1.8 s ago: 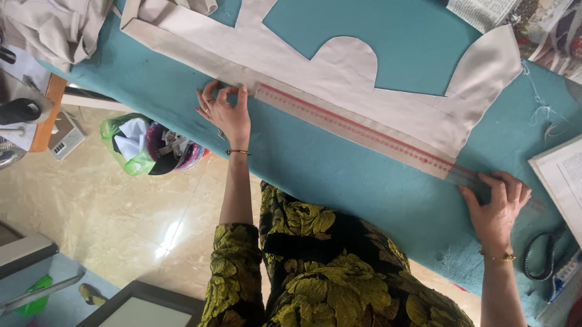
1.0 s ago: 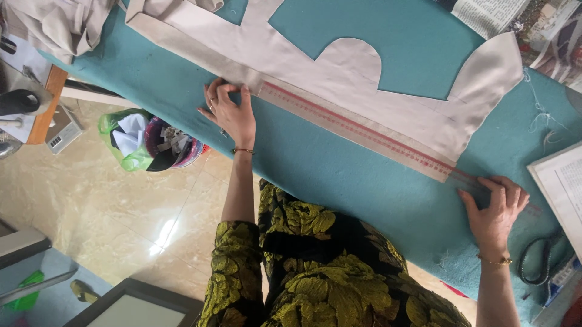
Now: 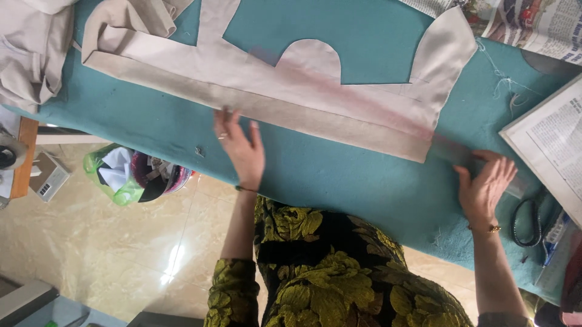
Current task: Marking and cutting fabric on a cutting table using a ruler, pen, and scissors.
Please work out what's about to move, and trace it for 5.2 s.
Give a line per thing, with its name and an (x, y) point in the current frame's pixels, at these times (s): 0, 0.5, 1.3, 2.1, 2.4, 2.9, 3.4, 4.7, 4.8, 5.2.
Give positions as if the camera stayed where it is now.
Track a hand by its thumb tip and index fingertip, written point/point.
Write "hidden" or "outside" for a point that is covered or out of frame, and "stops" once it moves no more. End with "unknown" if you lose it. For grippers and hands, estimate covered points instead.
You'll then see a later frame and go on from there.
clear ruler with red markings: (387, 118) (413, 95) (399, 98) (378, 136) (375, 135) (372, 137) (364, 138) (364, 137) (367, 135) (369, 132)
left hand: (250, 121)/(240, 112) (397, 177)/(402, 137) (371, 169)/(362, 132) (255, 129)/(237, 115) (220, 116)/(210, 103) (209, 112)/(195, 100) (219, 105)/(195, 99) (264, 121)/(264, 113) (275, 121)/(268, 117) (297, 121)/(268, 111)
right hand: (453, 168)/(473, 155) (471, 163)/(487, 155) (466, 166)/(482, 155) (444, 175)/(462, 157) (442, 175)/(459, 158) (435, 173)/(453, 156) (429, 168)/(447, 154) (427, 168)/(439, 153) (428, 166)/(439, 153) (431, 163)/(441, 151)

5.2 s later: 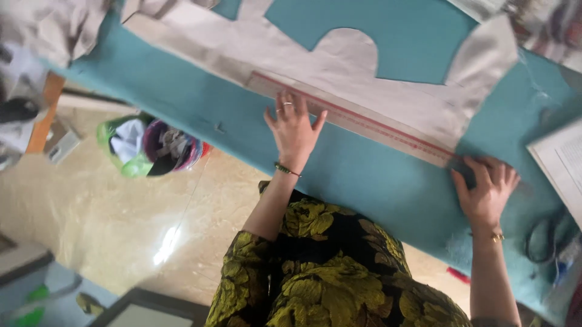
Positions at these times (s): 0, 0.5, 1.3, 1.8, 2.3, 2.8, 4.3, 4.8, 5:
clear ruler with red markings: (387, 135) (389, 134) (400, 140) (394, 136) (389, 138) stops
crumpled pale beige fabric: (53, 27) (53, 27) (53, 27) (53, 27) (53, 27) (53, 27) outside outside outside
left hand: (327, 110)/(299, 96) (333, 114)/(298, 97) (337, 122)/(296, 94) (333, 114)/(303, 94) (258, 97)/(251, 85) (100, 69)/(42, 55) (148, 12)/outside (168, 42)/(152, 2) (232, 89)/(228, 64)
right hand: (455, 169)/(467, 158) (453, 168)/(468, 157) (502, 200)/(522, 190) (438, 181)/(447, 170) (325, 137)/(330, 124) (205, 125)/(199, 110) (210, 119)/(205, 104) (235, 134)/(235, 121) (284, 157)/(286, 145)

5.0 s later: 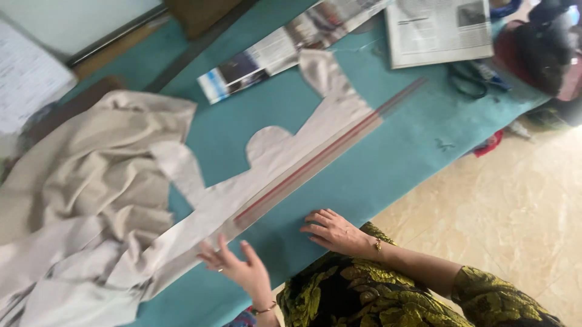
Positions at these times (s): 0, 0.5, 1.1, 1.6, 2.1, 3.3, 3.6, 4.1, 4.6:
blue pen: (496, 82) (496, 82) (496, 82) (496, 82) (496, 82) (398, 107) (365, 115) (270, 195) (242, 214)
folded black-and-white newspaper: (438, 25) (438, 25) (456, 3) outside outside hidden hidden hidden hidden
left hand: (235, 245)/(216, 237) (367, 185)/(359, 168) (369, 185)/(360, 174) (372, 180)/(365, 167) (429, 141)/(422, 130) (308, 204)/(284, 205) (305, 204)/(277, 204) (306, 201)/(276, 205) (325, 209)/(285, 201)
right hand: (309, 236)/(300, 229) (454, 95)/(460, 79) (503, 16)/(507, 10) outside outside (434, 71)/(422, 58) (371, 104)/(362, 104) (276, 182)/(268, 186) (246, 210)/(236, 215)

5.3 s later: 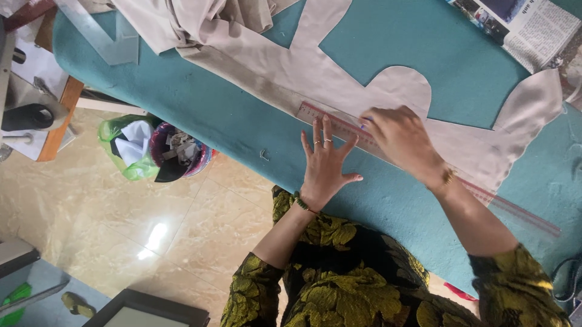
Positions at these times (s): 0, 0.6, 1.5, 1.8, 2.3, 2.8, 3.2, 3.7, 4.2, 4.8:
blue pen: (371, 121) (320, 95) (397, 132) (451, 161) (476, 169) (508, 187) (555, 209) (538, 207) (516, 205) (517, 208)
left hand: (361, 180)/(358, 135) (359, 178)/(357, 134) (398, 186)/(395, 154) (398, 186)/(399, 158) (427, 202)/(434, 176) (439, 212)/(452, 185) (438, 212)/(455, 186) (432, 215)/(455, 186) (392, 179)/(392, 152) (346, 153)/(329, 123)
right hand: (364, 120)/(360, 116) (324, 96)/(315, 92) (400, 135)/(393, 130) (454, 160)/(446, 156) (478, 170)/(465, 169) (510, 188)/(497, 185) (549, 206)/(538, 204) (539, 201)/(526, 201) (492, 219)/(509, 201) (506, 230)/(515, 205)

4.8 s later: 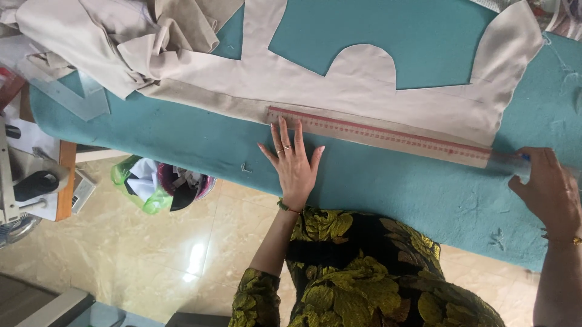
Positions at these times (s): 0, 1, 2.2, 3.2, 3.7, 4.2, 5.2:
clear ruler with red markings: (418, 144) (444, 150) stops
blue pen: (520, 157) (536, 165) (527, 151) (513, 147) (501, 134) (309, 103) (293, 100)
left hand: (324, 146)/(298, 120) (333, 150)/(321, 126) (335, 150)/(326, 127) stops
right hand: (516, 181)/(520, 153) (543, 188)/(543, 161) (544, 143)/(517, 148) (528, 142)/(506, 145) (516, 125)/(492, 131) (313, 100)/(307, 98) (290, 99)/(291, 98)

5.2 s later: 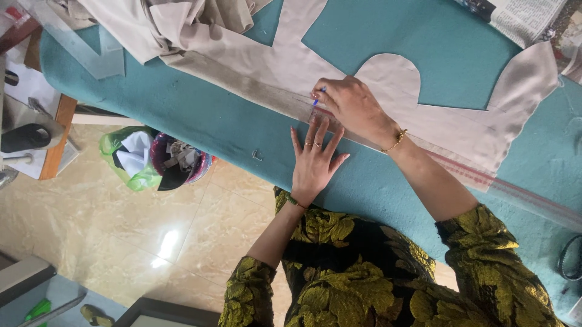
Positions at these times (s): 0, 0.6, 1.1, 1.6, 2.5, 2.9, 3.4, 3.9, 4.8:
clear ruler with red markings: (452, 172) (452, 172) (444, 167) (501, 136) (558, 174) stops
blue pen: (319, 96) (487, 154) (523, 188) (553, 207) (544, 210) stops
large black scissors: (571, 257) (571, 257) (571, 257) (571, 257) (571, 257) outside outside (497, 262) (491, 242)
left hand: (349, 154)/(344, 128) (351, 156)/(346, 131) (393, 187)/(394, 156) (401, 186)/(397, 157) (430, 209)/(440, 174) (452, 220)/(476, 190) (459, 213)/(479, 175) (459, 212)/(477, 171) (457, 205)/(477, 170)
right hand: (317, 94)/(317, 94) (482, 158)/(477, 148) (517, 210)/(522, 185) (533, 223)/(542, 204) (579, 251)/outside (578, 254)/outside (511, 319)/(507, 277) (452, 276)/(443, 252) (449, 247)/(436, 232)

